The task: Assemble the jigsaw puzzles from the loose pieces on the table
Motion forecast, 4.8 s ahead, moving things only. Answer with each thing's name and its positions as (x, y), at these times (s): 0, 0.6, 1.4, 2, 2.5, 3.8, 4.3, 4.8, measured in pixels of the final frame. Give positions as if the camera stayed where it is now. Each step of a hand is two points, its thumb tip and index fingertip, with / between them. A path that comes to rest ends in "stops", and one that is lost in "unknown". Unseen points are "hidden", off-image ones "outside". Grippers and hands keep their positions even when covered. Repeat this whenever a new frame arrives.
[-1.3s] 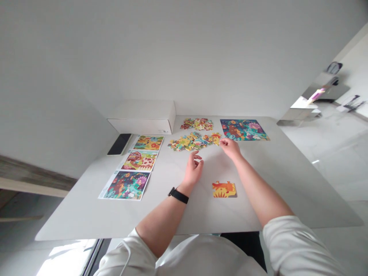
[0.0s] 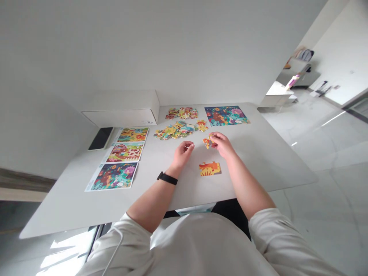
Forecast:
orange and yellow puzzle piece: (208, 143) (199, 145) (202, 146) (214, 155) (212, 157) stops
left hand: (194, 145)/(193, 145) (195, 145)/(192, 149) (200, 150)/(197, 151) (207, 170)/(209, 166) (207, 173)/(211, 167) (207, 172)/(212, 164) (194, 146)/(193, 150) (185, 140)/(187, 150)
right hand: (209, 136)/(210, 136) (203, 141)/(201, 142) (204, 144)/(205, 141) (212, 154)/(213, 149) (212, 157)/(213, 153) (214, 159)/(212, 154) (214, 145)/(215, 147) (218, 139)/(217, 137)

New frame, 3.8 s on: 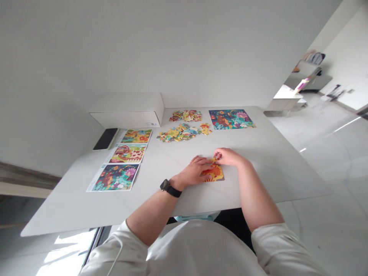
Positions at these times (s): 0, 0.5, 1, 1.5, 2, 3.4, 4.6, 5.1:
left hand: (210, 177)/(215, 170) (196, 150)/(196, 154) (187, 144)/(189, 154) (188, 144)/(190, 154) (186, 144)/(187, 155) (190, 146)/(193, 142) (186, 145)/(191, 143) (185, 144)/(187, 141)
right hand: (217, 164)/(215, 159) (218, 150)/(218, 151) (222, 144)/(220, 141) (212, 137)/(210, 133) (188, 142)/(186, 132) (208, 147)/(205, 140) (194, 141)/(192, 137) (196, 142)/(197, 135)

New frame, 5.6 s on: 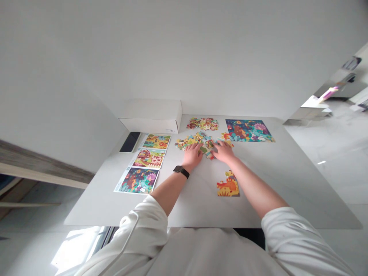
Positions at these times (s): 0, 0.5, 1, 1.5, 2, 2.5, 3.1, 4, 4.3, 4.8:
orange and blue patterned puzzle piece: hidden hidden hidden hidden hidden hidden hidden (179, 144) (178, 143) (171, 140)
left hand: (199, 151)/(202, 144) (188, 156)/(193, 152) (183, 152)/(183, 147) (180, 153)/(184, 146) (179, 155)/(187, 150) (182, 151)/(189, 145) (185, 148)/(188, 144) (176, 149)/(176, 143) (178, 149)/(177, 145) (165, 142)/(165, 140)
right hand: (211, 151)/(212, 144) (197, 155)/(195, 147) (205, 153)/(204, 146) (197, 151)/(194, 145) (210, 152)/(207, 146) (227, 155)/(223, 151) (222, 158)/(219, 153) (224, 156)/(222, 153) stops

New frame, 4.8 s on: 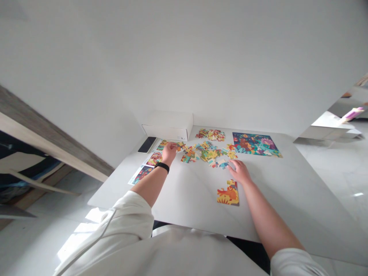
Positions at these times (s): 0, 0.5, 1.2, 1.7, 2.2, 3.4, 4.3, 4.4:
orange and blue patterned puzzle piece: (181, 146) (182, 144) (183, 142) (187, 149) (199, 154) (223, 167) (194, 164) (196, 165)
right hand: (229, 166)/(228, 161) (229, 166)/(228, 161) (229, 166)/(228, 162) (229, 166)/(228, 162) (229, 165)/(228, 162) (229, 167)/(227, 165) (235, 165)/(235, 162) (236, 166)/(235, 162)

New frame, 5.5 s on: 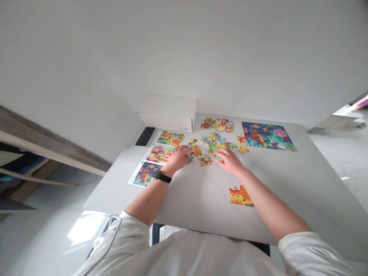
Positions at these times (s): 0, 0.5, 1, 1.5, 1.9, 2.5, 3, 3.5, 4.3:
left hand: (187, 156)/(193, 150) (183, 158)/(185, 152) (182, 158)/(188, 155) (183, 157)/(184, 157) (189, 159)/(191, 156) (208, 142)/(203, 138) (196, 143)/(195, 142) (193, 152)/(192, 152) (209, 151)/(213, 145)
right hand: (217, 160)/(213, 155) (205, 162)/(204, 153) (210, 162)/(209, 153) (216, 163)/(216, 155) (219, 164)/(217, 155) (223, 166)/(221, 158) (224, 166)/(221, 159) (220, 166)/(218, 158) (228, 160)/(226, 150)

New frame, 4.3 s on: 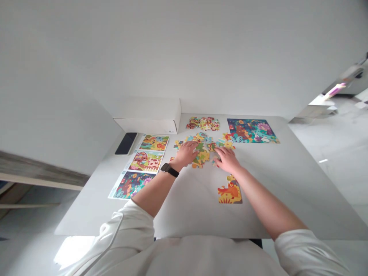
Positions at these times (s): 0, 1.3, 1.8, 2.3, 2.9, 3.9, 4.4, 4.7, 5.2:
green and yellow puzzle piece: (213, 146) (218, 146) (230, 155) (225, 163) (233, 164) (231, 171) (230, 173) stops
left hand: (197, 152)/(200, 146) (205, 174)/(208, 165) (225, 165)/(221, 162) (225, 165)/(218, 166) (222, 171)/(223, 166) (227, 184)/(231, 176) (229, 187)/(230, 180) (229, 187)/(231, 181) (221, 174)/(222, 165)
right hand: (216, 159)/(213, 149) (218, 147)/(215, 144) (231, 157)/(234, 158) (228, 162)/(226, 157) (235, 165)/(235, 160) (232, 168)/(230, 165) (231, 172)/(230, 170) (231, 172)/(230, 171) (232, 165)/(228, 160)

